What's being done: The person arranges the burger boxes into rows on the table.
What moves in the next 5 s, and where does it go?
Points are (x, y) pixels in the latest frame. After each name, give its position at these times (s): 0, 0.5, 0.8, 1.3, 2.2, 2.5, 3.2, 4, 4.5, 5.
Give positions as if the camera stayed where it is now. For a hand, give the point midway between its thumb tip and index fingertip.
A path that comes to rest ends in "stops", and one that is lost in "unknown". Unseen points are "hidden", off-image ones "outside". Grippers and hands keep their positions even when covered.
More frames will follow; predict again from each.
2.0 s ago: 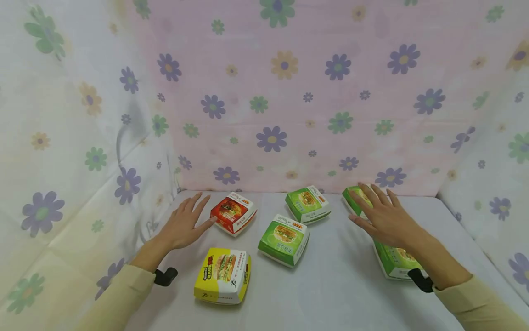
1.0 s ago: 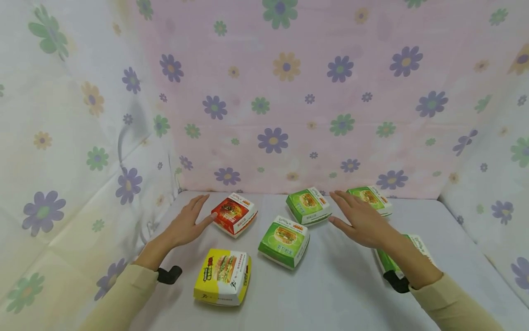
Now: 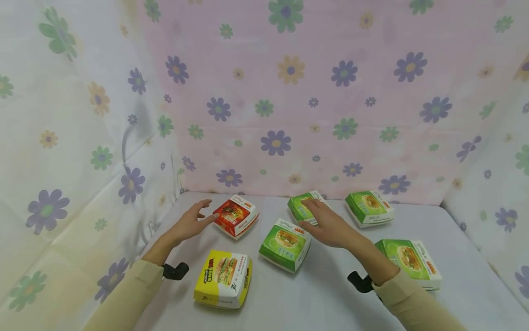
right hand: (295, 212) (275, 208) (266, 203) (254, 200) (245, 208) (245, 210) (246, 216) (242, 219) (246, 208) (247, 215)

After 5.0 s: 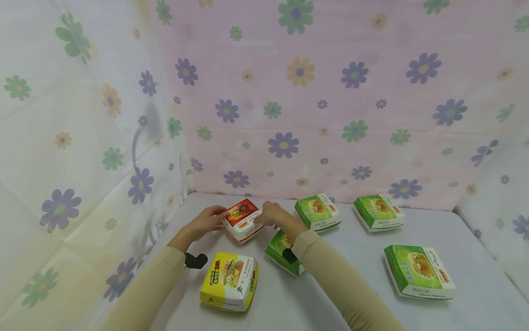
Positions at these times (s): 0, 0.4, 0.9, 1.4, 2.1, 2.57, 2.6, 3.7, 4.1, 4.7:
red and white burger box: (243, 219) (244, 218) (246, 219) (247, 219) (247, 213) (250, 200) (251, 200) (259, 201) stops
left hand: (222, 213) (220, 214) (226, 216) (226, 221) (229, 212) (233, 199) (233, 198) (241, 199) (235, 196) (223, 203)
right hand: (254, 217) (256, 211) (254, 219) (256, 217) (252, 216) (255, 204) (256, 204) (264, 207) (264, 205) (267, 213)

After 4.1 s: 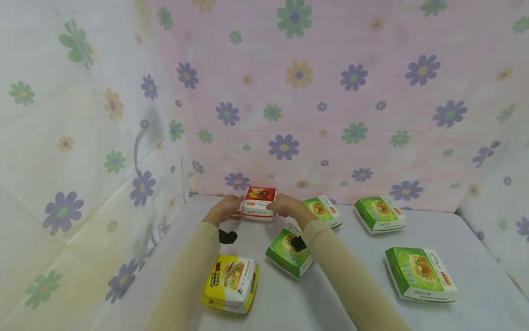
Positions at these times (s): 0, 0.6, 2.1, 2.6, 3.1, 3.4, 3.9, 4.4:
left hand: (236, 198) (224, 205) (215, 259) (219, 259) (220, 256) (214, 262) (219, 257) (212, 261)
right hand: (264, 207) (268, 215) (243, 265) (244, 277) (247, 276) (245, 269) (247, 283) (249, 278)

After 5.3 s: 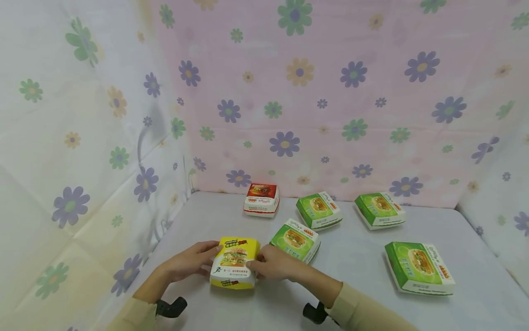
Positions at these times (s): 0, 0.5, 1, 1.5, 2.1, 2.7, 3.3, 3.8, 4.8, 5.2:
yellow and white burger box: (235, 262) (234, 238) (244, 237) (247, 238) (248, 238) (247, 233) stops
green and white burger box: (295, 243) (295, 243) (303, 241) (305, 244) (305, 244) (305, 244) (305, 244) (305, 244) (308, 252) (307, 253)
left hand: (216, 245) (217, 224) (227, 224) (230, 225) (227, 224) (241, 213) (281, 203) (295, 206) (307, 214) (302, 208)
right hand: (244, 268) (243, 243) (251, 240) (255, 240) (257, 244) (276, 242) (321, 211) (331, 195) (330, 209) (329, 213)

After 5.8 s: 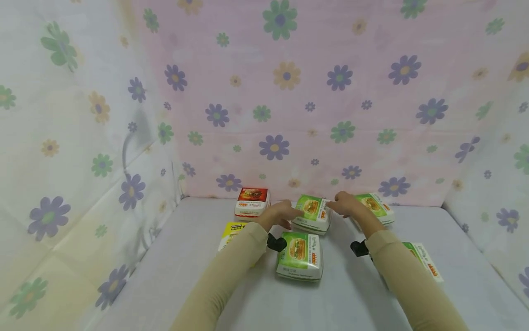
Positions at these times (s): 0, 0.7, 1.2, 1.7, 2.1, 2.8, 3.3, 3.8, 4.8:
green and white burger box: (312, 213) (311, 214) (311, 213) (311, 213) (309, 211) (302, 202) stops
right hand: (326, 205) (322, 214) (319, 209) (317, 221) (314, 222) (305, 214) (306, 214) (307, 214) (317, 220)

